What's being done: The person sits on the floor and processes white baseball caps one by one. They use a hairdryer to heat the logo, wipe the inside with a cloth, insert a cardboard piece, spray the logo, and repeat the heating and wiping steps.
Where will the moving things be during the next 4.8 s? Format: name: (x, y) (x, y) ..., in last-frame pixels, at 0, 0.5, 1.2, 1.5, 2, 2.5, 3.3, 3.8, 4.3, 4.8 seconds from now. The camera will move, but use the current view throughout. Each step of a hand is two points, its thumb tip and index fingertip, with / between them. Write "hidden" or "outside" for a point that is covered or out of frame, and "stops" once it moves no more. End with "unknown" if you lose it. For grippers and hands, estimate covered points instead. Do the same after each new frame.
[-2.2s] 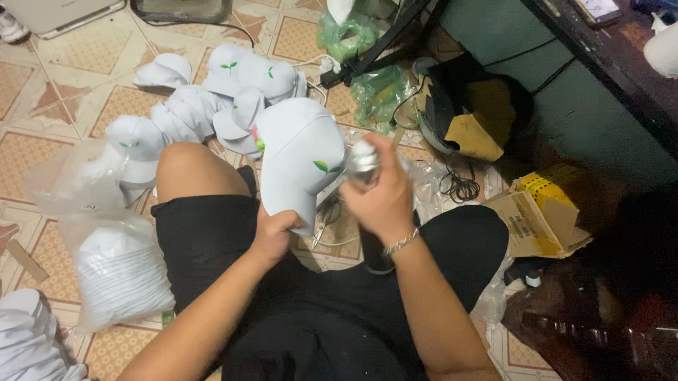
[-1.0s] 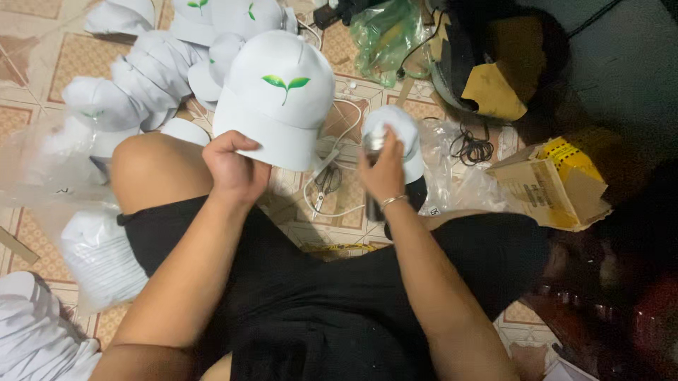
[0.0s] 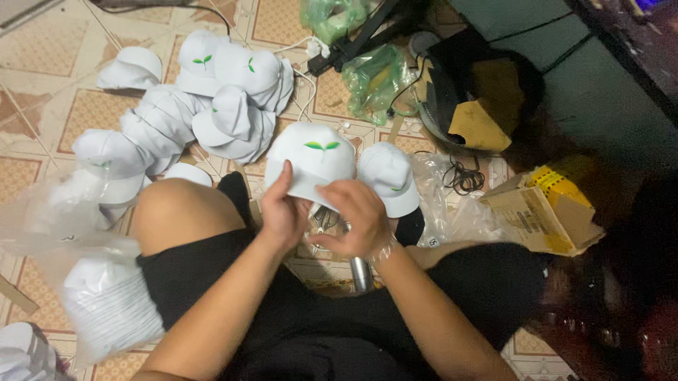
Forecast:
white baseball cap with green sprout logo: (312, 161) (346, 280) (355, 294) (424, 222) (461, 190) (304, 161) (232, 116) (248, 115) (349, 144) (360, 268)
green cloth bundled with a navy and yellow pad: hidden (335, 260) (334, 279) (322, 279) (332, 243) (338, 225) (347, 197) stops
watermelon plush toy: hidden (286, 344) (283, 356) outside (295, 302) (280, 251) (280, 251) (280, 251) hidden hidden
brown cardboard strip: (395, 127) (395, 127) (395, 127) (395, 127) (395, 127) (395, 127) (395, 127) (408, 128) (530, 67) (360, 295)
left hand: (284, 164)/(309, 153) (371, 371)/(369, 299) (344, 347)/(335, 319) outside/(299, 349) (339, 276)/(328, 248) (302, 201)/(299, 199) (247, 146)/(234, 154) (258, 140)/(255, 147) (336, 218)/(341, 211) (323, 331)/(279, 278)
right hand: (321, 217)/(328, 184) (407, 265)/(397, 255) (407, 283)/(404, 282) (475, 231)/(470, 235) (504, 253)/(508, 226) (328, 230)/(332, 211) (396, 134)/(401, 142) (388, 142)/(397, 141) (500, 108)/(499, 94) (376, 287)/(370, 279)

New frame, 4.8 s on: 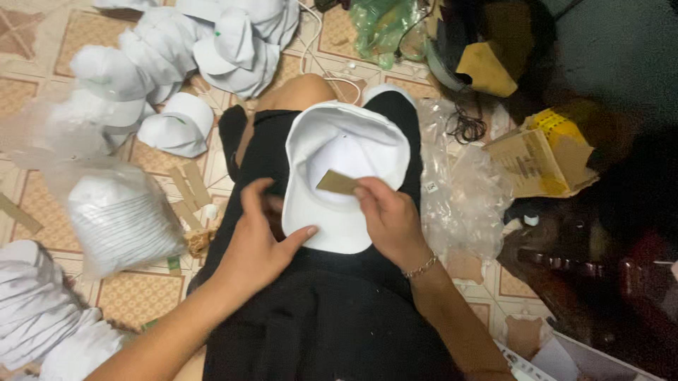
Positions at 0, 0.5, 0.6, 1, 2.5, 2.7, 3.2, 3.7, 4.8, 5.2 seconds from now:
white baseball cap with green sprout logo: (344, 175) (338, 175) (339, 177) (340, 185) (342, 184) (343, 189) (340, 199) (343, 210) (302, 179) (311, 197)
brown cardboard strip: (342, 183) (325, 187) (337, 148) (315, 169) (327, 188) (339, 199) (337, 195) hidden hidden hidden
left hand: (309, 225)/(271, 181) (320, 197)/(331, 167) (324, 198)/(310, 162) (306, 204)/(299, 195) (307, 190)/(283, 158) (312, 175)/(286, 139) (283, 186)/(301, 156) (298, 212)/(315, 189) (267, 241)/(282, 180) (238, 221)/(286, 191)
right hand: (358, 195)/(353, 190) (339, 193)/(338, 181) (357, 172)/(353, 157) (337, 189)/(333, 178) (346, 205)/(354, 171) (383, 180)/(417, 152) (392, 187)/(385, 170) (414, 209)/(381, 200) (388, 167)/(404, 136) (382, 169)/(351, 158)

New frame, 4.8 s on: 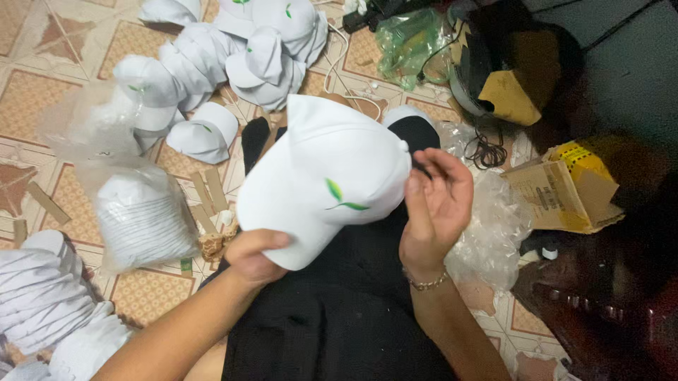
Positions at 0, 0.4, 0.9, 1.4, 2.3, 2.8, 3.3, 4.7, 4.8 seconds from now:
white baseball cap with green sprout logo: (323, 180) (330, 199) (340, 238) (336, 226) (96, 24) (171, 42) (194, 43) stops
white baseball cap with green sprout logo: (405, 113) (405, 113) (405, 113) (405, 113) (405, 113) (405, 113) (405, 113) (403, 119) (391, 126)
left hand: (283, 239)/(303, 179) (256, 216)/(305, 190) (280, 179)/(318, 182) (268, 183)/(311, 181) (79, 74)/(88, 51) (148, 80)/(163, 82) (160, 176)/(152, 174) unknown
right hand: (414, 176)/(434, 146) (405, 177)/(374, 162) (405, 192)/(390, 203) (432, 186)/(383, 180) (459, 140)/(459, 137) (415, 154)/(420, 152) (397, 151)/(401, 148) (403, 129)/(412, 122) (397, 132)/(396, 128)

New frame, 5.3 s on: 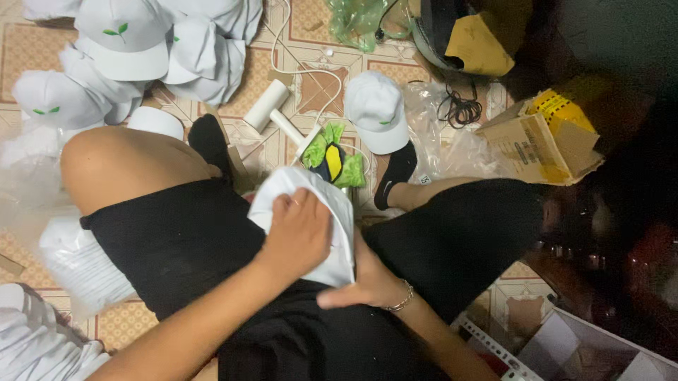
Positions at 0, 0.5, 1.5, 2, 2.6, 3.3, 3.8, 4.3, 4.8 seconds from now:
white baseball cap with green sprout logo: (307, 224) (331, 129) (264, 55) (312, 203) (301, 201) (211, 62) (235, 83) (259, 93) (302, 271)
green cloth bundled with a navy and yellow pad: (333, 159) (333, 159) (333, 159) (333, 159) (333, 159) (333, 159) (330, 155) (374, 116) (304, 309)
watermelon plush toy: (247, 209) (247, 209) (278, 210) (410, 177) (365, 236) (231, 14) (249, 12) (257, 53) hidden
left hand: (325, 223)/(323, 207) (274, 81)/(238, 59) (219, 75)/(205, 56) (288, 182)/(288, 167) (253, 222)/(249, 213) (170, 81)/(166, 73) (197, 79)/(192, 75) (213, 90)/(209, 78) (262, 265)/(266, 245)
right hand: (335, 285)/(336, 225) (354, 150)/(352, 146) (295, 236)/(276, 201) (399, 269)/(398, 208) (316, 261)/(297, 240) (365, 102)/(374, 92) (334, 166)/(339, 148) (397, 126)/(399, 99) (305, 303)/(319, 237)

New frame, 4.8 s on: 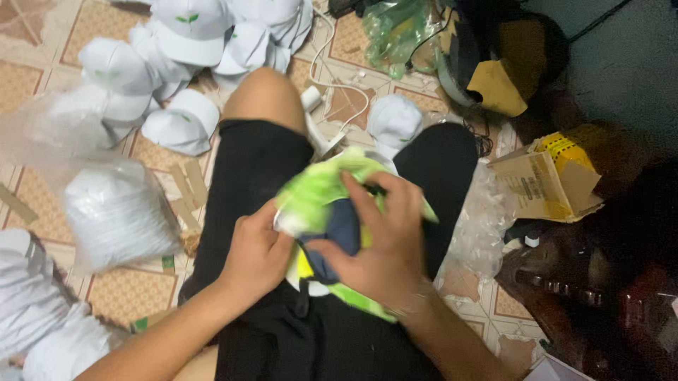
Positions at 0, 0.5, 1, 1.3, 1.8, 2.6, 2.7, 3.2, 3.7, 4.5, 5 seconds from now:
white baseball cap with green sprout logo: (318, 243) (299, 251) (304, 245) (302, 234) (307, 222) (316, 235) (318, 231) (348, 217) (348, 220) (342, 219) (340, 218)
green cloth bundled with a navy and yellow pad: (344, 228) (313, 231) (327, 206) (323, 205) (340, 204) (306, 238) (309, 239) hidden hidden hidden hidden
watermelon plush toy: hidden hidden hidden hidden hidden (338, 190) (338, 188) (371, 167) hidden hidden hidden
left hand: (295, 215)/(299, 202) (279, 225)/(284, 210) (280, 230)/(287, 204) (291, 246)/(288, 206) (287, 271)/(290, 199) (293, 224)/(290, 216) (295, 223)/(291, 216) (360, 287)/(350, 242) (379, 286)/(365, 235) (359, 281)/(326, 274) (343, 282)/(326, 289)
right hand: (331, 248)/(356, 189) (326, 249)/(306, 206) (313, 222)/(304, 202) (333, 258)/(326, 228) (312, 242)/(311, 243) (313, 221)/(308, 207) (310, 213)/(307, 205) (341, 228)/(352, 203) (350, 259)/(354, 240) (348, 255)/(353, 244) (333, 250)/(336, 222)

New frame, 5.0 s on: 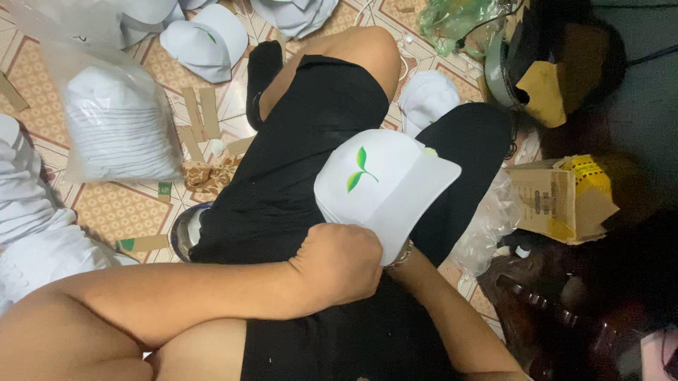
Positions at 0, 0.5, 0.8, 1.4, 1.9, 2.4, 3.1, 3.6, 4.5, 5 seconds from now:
white baseball cap with green sprout logo: (383, 190) (418, 201) (412, 158) (437, 42) (453, 134) (420, 138) (418, 136) (404, 146) (418, 150) (418, 185)
green cloth bundled with a navy and yellow pad: hidden hidden hidden hidden (469, 200) (435, 148) (426, 131) (402, 122) (431, 145) hidden
watermelon plush toy: hidden hidden hidden hidden hidden (407, 200) (394, 179) (374, 192) (393, 197) hidden
left hand: (375, 258)/(353, 260) (367, 237)/(363, 222) (365, 177)/(375, 162) (415, 85)/(418, 58) (420, 80)/(474, 120) (436, 191)/(434, 159) (397, 110)/(387, 99) (386, 95)/(390, 110) (392, 143)/(402, 111) (373, 168)/(370, 156)
right hand: (362, 221)/(372, 193) (503, 246)/(450, 214) (454, 210)/(430, 186) (458, 116)/(439, 95) (475, 164)/(483, 143) (451, 160)/(436, 152) (435, 172)/(468, 146) (384, 134)/(384, 113) (434, 162)/(505, 137) (460, 226)/(476, 217)

